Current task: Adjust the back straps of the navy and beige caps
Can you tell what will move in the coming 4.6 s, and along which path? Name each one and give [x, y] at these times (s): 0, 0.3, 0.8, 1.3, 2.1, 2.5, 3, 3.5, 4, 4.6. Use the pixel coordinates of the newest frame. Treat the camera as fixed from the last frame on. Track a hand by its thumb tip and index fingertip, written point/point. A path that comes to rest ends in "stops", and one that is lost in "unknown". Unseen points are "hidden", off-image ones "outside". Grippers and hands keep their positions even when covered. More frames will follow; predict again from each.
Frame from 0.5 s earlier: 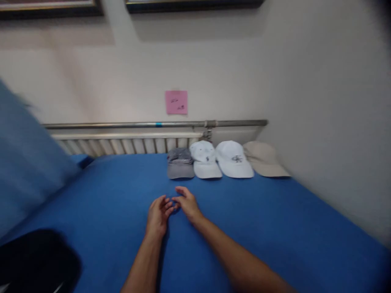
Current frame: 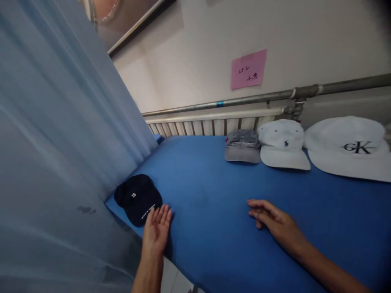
navy baseball cap: [138, 199] [142, 191] [283, 201] [284, 213] [272, 208] [272, 203] [278, 201] [275, 203] [270, 201] [269, 202]
left hand: [155, 209]/[159, 207] [151, 201]/[150, 200] [234, 182]/[233, 174] [258, 191]/[263, 181] [256, 205]/[251, 204] [253, 199]/[252, 200] [255, 201]/[251, 202] [258, 199]/[256, 200] [260, 200]/[258, 199] [261, 202]/[260, 202]
right hand: [252, 209]/[247, 204] [266, 216]/[257, 210] [330, 212]/[316, 198] [307, 215]/[305, 218] [305, 229]/[298, 224] [315, 255]/[300, 254] [367, 218]/[365, 215] [324, 202]/[322, 207] [292, 209]/[293, 213] [280, 210]/[279, 210]

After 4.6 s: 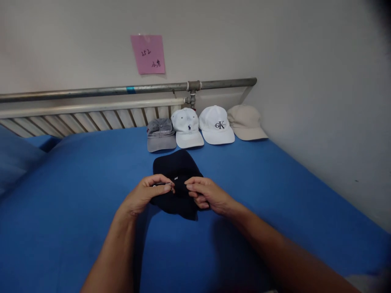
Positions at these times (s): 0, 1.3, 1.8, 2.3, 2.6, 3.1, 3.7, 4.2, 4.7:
navy baseball cap: [178, 183] [181, 185] [180, 185] [181, 187] [181, 188] [182, 188] stops
left hand: [172, 186]/[172, 186] [172, 188]/[172, 186] [176, 188]/[176, 187] [177, 196]/[177, 193] [173, 197]/[174, 193] [176, 199]/[173, 201] [178, 199]/[172, 202] [178, 196]/[172, 197] [176, 200]/[171, 202]
right hand: [186, 186]/[187, 186] [183, 193]/[182, 193] [180, 192]/[180, 194] [185, 194]/[185, 188] [192, 201]/[189, 192] [191, 200]/[188, 197] [190, 200]/[190, 196] [187, 204]/[182, 195] [184, 207]/[178, 197]

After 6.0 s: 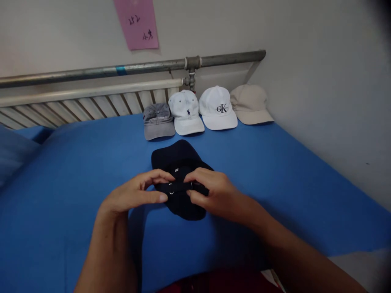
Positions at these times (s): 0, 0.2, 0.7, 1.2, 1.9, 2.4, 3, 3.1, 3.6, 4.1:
left hand: [166, 190]/[173, 178] [168, 199]/[175, 186] [184, 196]/[184, 194] [182, 196]/[185, 200] [170, 192]/[174, 189] [175, 193]/[176, 191] [176, 191]/[181, 191] [176, 190]/[182, 187] [176, 180]/[177, 168] [181, 181]/[181, 169]
right hand: [190, 190]/[184, 185] [191, 192]/[183, 186] [189, 192]/[183, 184] [191, 189]/[187, 186] [191, 184]/[185, 182] [182, 189]/[175, 186] [182, 183]/[184, 185] [183, 183]/[185, 184] [192, 181]/[194, 186] [190, 185]/[192, 190]

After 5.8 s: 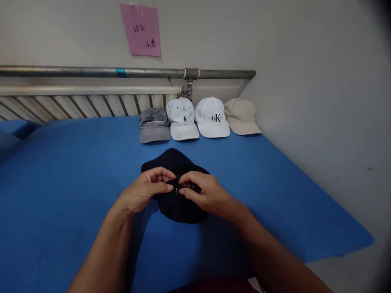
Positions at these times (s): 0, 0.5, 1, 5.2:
navy baseball cap: [178, 185] [180, 186] [180, 185] [155, 203]
left hand: [173, 187]/[174, 177] [175, 190]/[178, 186] [185, 197]/[180, 200] unknown
right hand: [182, 191]/[179, 186] [191, 189]/[186, 188] [191, 189]/[184, 188] [185, 190]/[182, 183]

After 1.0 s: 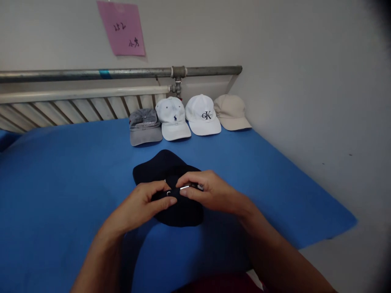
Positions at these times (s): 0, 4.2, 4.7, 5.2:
navy baseball cap: [171, 187] [147, 208] [143, 207] [155, 188]
right hand: [182, 191]/[176, 189] [178, 191]/[174, 184] [177, 191]/[173, 185] [183, 179]/[183, 174]

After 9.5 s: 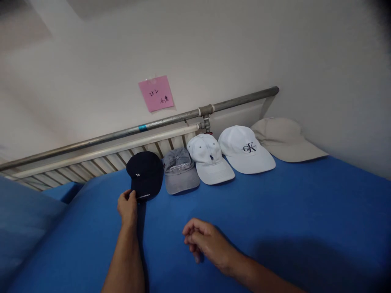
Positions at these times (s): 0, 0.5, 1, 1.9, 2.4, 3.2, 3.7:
left hand: [134, 190]/[131, 189] [146, 185]/[135, 183] [146, 186]/[135, 184] [175, 221]/[172, 211] [191, 236]/[187, 225] [204, 210]/[192, 196] [196, 220]/[167, 195]
right hand: [190, 240]/[184, 236] [186, 242]/[181, 239] [184, 241]/[180, 240] [187, 240]/[184, 239] [228, 260]/[220, 257] [258, 200]/[251, 189] [280, 196]/[279, 165]

